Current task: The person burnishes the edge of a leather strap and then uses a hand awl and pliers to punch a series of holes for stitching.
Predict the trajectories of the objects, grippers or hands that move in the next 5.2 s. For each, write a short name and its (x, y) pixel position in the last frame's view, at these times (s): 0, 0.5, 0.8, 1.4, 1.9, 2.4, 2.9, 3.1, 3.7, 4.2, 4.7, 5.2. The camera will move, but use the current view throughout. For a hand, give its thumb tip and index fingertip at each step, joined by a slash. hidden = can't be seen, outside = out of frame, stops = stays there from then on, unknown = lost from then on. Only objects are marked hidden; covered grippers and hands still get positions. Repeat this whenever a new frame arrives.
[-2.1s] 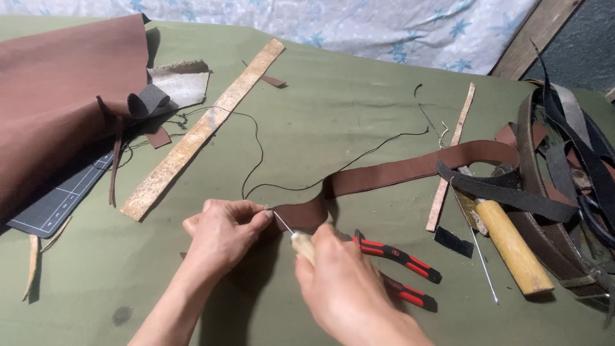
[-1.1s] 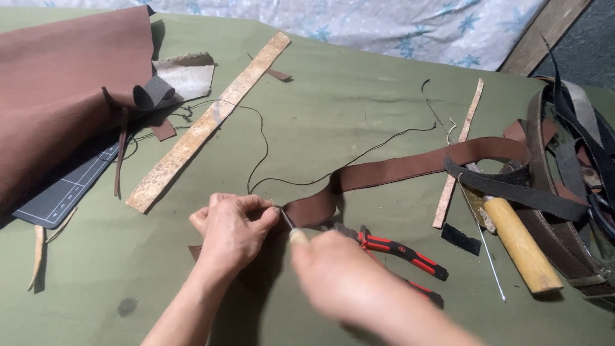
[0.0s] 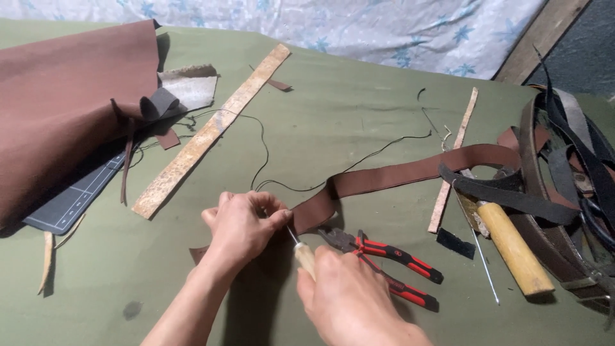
long brown leather strap: (352, 183) (352, 183) (351, 181) (353, 185) (355, 185) (364, 179) (365, 178) (364, 180) (368, 181) (360, 181) (372, 178) (371, 178)
wooden-handled awl: (304, 255) (276, 308) (316, 268) (303, 270) (298, 249) (295, 219) (295, 210) (294, 208) (281, 207) (280, 205) stops
black thread: (269, 182) (275, 182) (269, 177) (272, 210) (262, 210) stops
left hand: (288, 211)/(285, 221) (279, 192)/(278, 204) (257, 201)/(269, 199) (228, 234)/(236, 237) (260, 231)/(262, 222) (306, 262)/(284, 230) (306, 256)/(284, 230) (305, 257)/(285, 231) (302, 259)/(286, 237) (292, 269)/(287, 235) (295, 257)/(287, 232) (295, 259)/(290, 236)
right hand: (304, 271)/(323, 279) (275, 326)/(303, 327) (314, 283)/(333, 304) (304, 284)/(325, 301) (296, 246)/(317, 265) (290, 216)/(294, 226) (286, 214)/(289, 220) (285, 214)/(288, 219) (287, 215)/(292, 224) (280, 213)/(292, 213) (284, 212)/(284, 218) (280, 210)/(281, 216)

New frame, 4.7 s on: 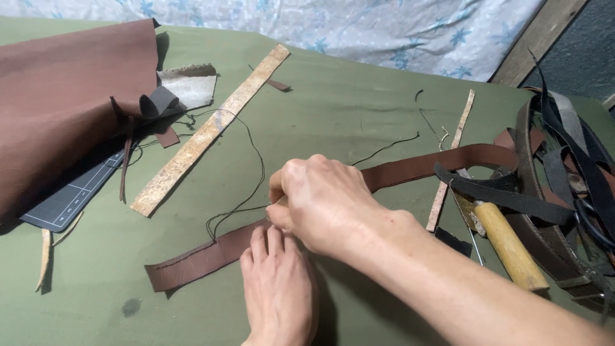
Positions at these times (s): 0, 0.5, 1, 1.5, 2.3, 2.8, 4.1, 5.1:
long brown leather strap: (373, 178) (371, 178) (371, 177) (370, 179) (369, 180) (364, 180) (372, 177) (352, 182)
wooden-handled awl: (281, 201) (283, 200) hidden hidden (277, 201) hidden (250, 181) (246, 178)
left hand: (295, 256)/(287, 231) (295, 259)/(290, 236) (300, 258)/(285, 228) (299, 257)/(286, 226) (299, 258)/(286, 226) (296, 261)/(289, 229) (265, 190)/(251, 187) (257, 190)/(245, 193)
right hand: (286, 211)/(285, 216) (282, 209)/(283, 214) (280, 209)/(284, 217) (282, 209)/(283, 217) (280, 210)/(284, 215) (278, 208)/(287, 216) (239, 156)/(261, 148) (299, 210)/(281, 193)

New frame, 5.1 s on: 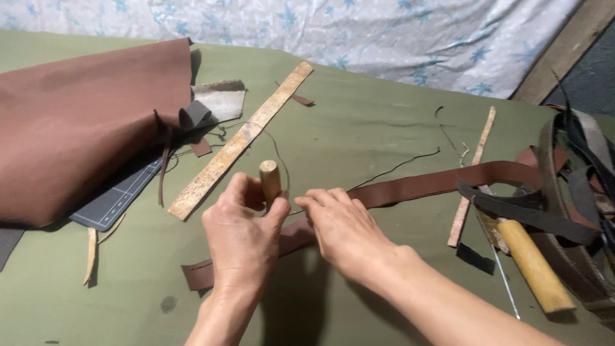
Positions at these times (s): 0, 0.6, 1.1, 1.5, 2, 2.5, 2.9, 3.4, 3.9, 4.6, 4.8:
long brown leather strap: (370, 195) (414, 190) (405, 228) (422, 224) (406, 232) (399, 237) (397, 222) (405, 233) (392, 233) (409, 233) (409, 233)
wooden-handled awl: (271, 187) (322, 181) (389, 174) (411, 167) (439, 175) (429, 179) (422, 187) (425, 201) (410, 201) stops
black thread: (286, 173) (286, 173) (286, 173) (286, 173) (286, 173) (286, 173) (286, 173) (286, 173) (363, 184) (300, 194) (251, 198)
left hand: (281, 199)/(269, 202) (329, 193)/(314, 193) (394, 191)/(379, 181) (404, 179)/(399, 178) (326, 221)/(313, 204) (286, 210)/(288, 212) (294, 212)/(298, 204) (323, 197)/(321, 203) (340, 207)/(335, 207) (157, 96)/(161, 90) (157, 146)/(173, 118)
right hand: (318, 220)/(300, 203) (342, 214)/(361, 220) (408, 214)/(409, 194) (403, 171)/(390, 171) (455, 151)/(443, 166) (455, 155)/(435, 166) (435, 168)/(423, 173) (436, 178)/(427, 193) (409, 188)/(414, 199) stops

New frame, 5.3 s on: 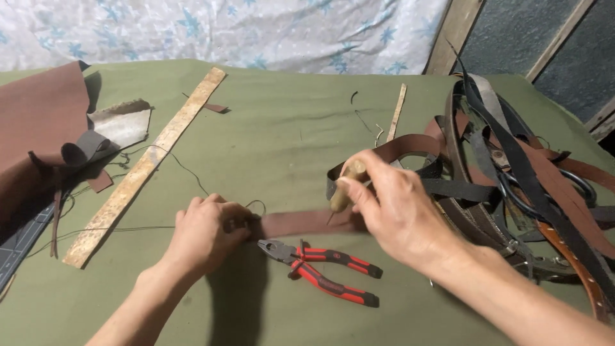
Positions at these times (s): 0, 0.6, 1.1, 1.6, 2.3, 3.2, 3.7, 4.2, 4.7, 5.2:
long brown leather strap: (341, 221) (310, 196) (302, 202) (301, 203) (288, 206) (282, 210) (279, 211) (271, 215) stops
wooden-handled awl: (342, 194) (314, 176) (303, 187) (302, 188) (276, 186) (270, 186) (268, 189) (261, 174) (262, 173) (248, 171)
left hand: (244, 233)/(253, 218) (226, 229)/(235, 223) (265, 217)/(253, 206) (221, 217)/(229, 208) (261, 222)/(257, 211) (261, 224)/(257, 211) (260, 223)/(257, 211) (265, 195)/(254, 162) (260, 179)/(263, 171) (262, 168)/(255, 183)
right hand: (343, 180)/(343, 188) (318, 160)/(317, 165) (306, 178)/(306, 180) (307, 178)/(307, 183) (281, 171)/(277, 176) (272, 173)/(273, 182) (269, 177)/(271, 189) (255, 174)/(267, 173) (260, 172)/(274, 174) (324, 299)/(335, 262)

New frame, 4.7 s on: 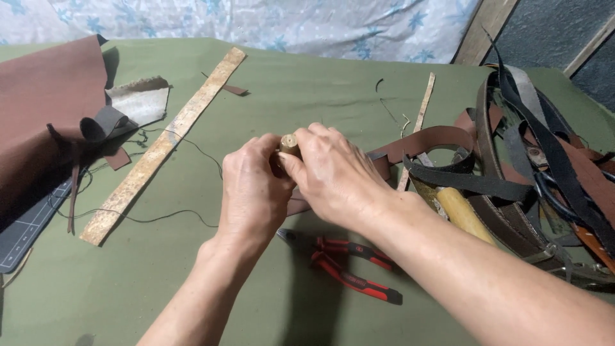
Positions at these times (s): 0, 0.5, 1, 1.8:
wooden-handled awl: (285, 159) (271, 156) (274, 154) (269, 157)
red and black pliers: (332, 258) (330, 256) (341, 105) (276, 140)
left hand: (283, 165)/(286, 156) (285, 154)/(278, 169) (288, 152)/(282, 165) (277, 158)/(275, 170)
right hand: (285, 157)/(298, 160) (340, 292)/(354, 255) (342, 147)/(358, 99) (282, 155)/(276, 106)

